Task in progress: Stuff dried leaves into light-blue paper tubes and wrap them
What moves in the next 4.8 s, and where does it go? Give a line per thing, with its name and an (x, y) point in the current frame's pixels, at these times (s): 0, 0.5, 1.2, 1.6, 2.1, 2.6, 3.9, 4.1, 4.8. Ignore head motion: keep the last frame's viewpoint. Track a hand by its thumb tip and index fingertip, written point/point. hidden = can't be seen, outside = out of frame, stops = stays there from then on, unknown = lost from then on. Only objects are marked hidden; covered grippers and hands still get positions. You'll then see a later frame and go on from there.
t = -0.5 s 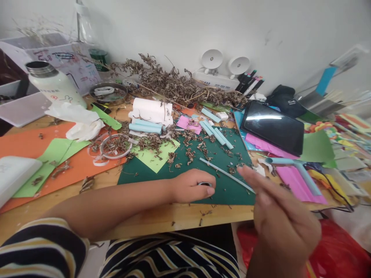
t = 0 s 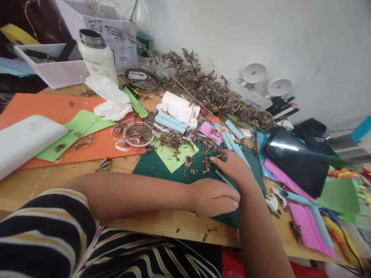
light-blue paper tube: hidden hidden (226, 196) (226, 202) (228, 202) (227, 211) (227, 208) (228, 206) (226, 204)
clump of dried leaves: (221, 157) (209, 161) (252, 186) (232, 203) (236, 205) (233, 213) hidden hidden hidden
left hand: (236, 204)/(226, 208) (238, 208)/(226, 211) (242, 206)/(226, 207) (238, 215)/(226, 207) (245, 216)/(224, 208) (240, 215)/(224, 213) (244, 229)/(227, 219) (245, 223)/(234, 219) (243, 228)/(225, 212)
right hand: (212, 157)/(220, 151) (206, 163)/(204, 157) (251, 181)/(254, 180) (238, 209)/(235, 207) (238, 221)/(235, 213) (233, 215)/(244, 219) (232, 213)/(233, 206) (250, 226)/(241, 216) (238, 222)/(227, 213)

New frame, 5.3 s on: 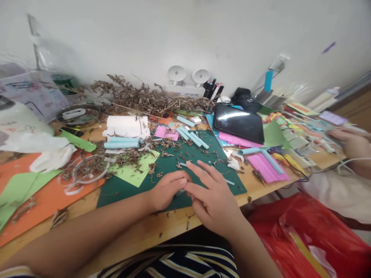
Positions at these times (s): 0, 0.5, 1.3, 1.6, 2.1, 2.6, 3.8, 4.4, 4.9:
small pinch of dried leaves: hidden hidden (210, 167) (208, 168) (214, 163) (182, 184) (186, 184) (187, 187) hidden
left hand: (189, 182)/(188, 191) (185, 189)/(185, 179) (184, 184)/(190, 181) (184, 184)/(190, 182) (184, 184)/(190, 185) (175, 181)/(188, 179) (189, 195)/(186, 189) (186, 195)/(189, 189) (188, 194)/(191, 199)
right hand: (198, 197)/(180, 192) (213, 155)/(216, 151) (211, 169)/(211, 168) (210, 170)/(209, 169) (215, 163)/(215, 164) (187, 184)/(183, 188) (192, 190)/(184, 188) (198, 199)/(190, 200) (194, 213)/(188, 215)

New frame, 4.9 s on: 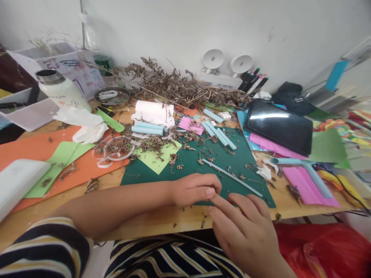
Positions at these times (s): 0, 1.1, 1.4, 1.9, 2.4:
left hand: (216, 194)/(216, 199) (221, 208)/(218, 206) (219, 203)/(214, 202) (209, 182)/(217, 198) (217, 185)/(213, 195)
right hand: (219, 215)/(212, 216) (211, 198)/(211, 196) (217, 194)/(215, 197) (211, 197)/(208, 191) (243, 179)/(242, 170)

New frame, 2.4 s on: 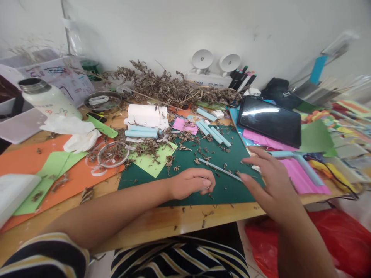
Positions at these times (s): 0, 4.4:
long translucent plastic stick: (226, 172) (259, 182)
left hand: (213, 184)/(211, 193) (211, 198)/(211, 194)
right hand: (238, 176)/(237, 167) (279, 190)/(241, 194)

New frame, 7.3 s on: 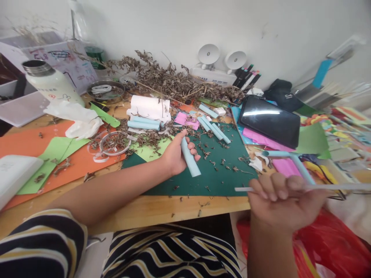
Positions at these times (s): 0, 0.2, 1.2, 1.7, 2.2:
light-blue paper tube: (190, 157) (190, 159) (204, 187) stops
long translucent plastic stick: (307, 188) (298, 185) (283, 182) (280, 171) (271, 159)
left hand: (188, 130)/(188, 142) (190, 135)/(190, 144) (206, 195)/(209, 192) (208, 196)/(212, 196) (209, 195)/(212, 194)
right hand: (339, 188)/(296, 190) (298, 185)/(272, 191) (262, 178)/(244, 199) (271, 177)/(229, 205) (256, 168)/(235, 161)

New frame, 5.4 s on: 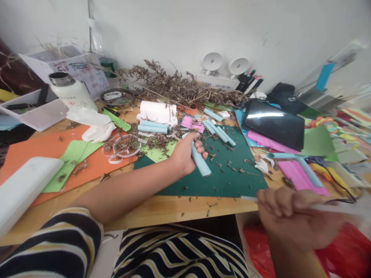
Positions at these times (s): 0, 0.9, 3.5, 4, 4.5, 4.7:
light-blue paper tube: (199, 158) (208, 165) hidden (209, 180) stops
long translucent plastic stick: (304, 205) (242, 168) (282, 188) (297, 182) (287, 167) (291, 161)
right hand: (366, 216)/(300, 209) (225, 192)/(225, 173) (266, 198)/(242, 206) outside/(289, 189) (303, 170)/(258, 186) (342, 156)/(279, 179)

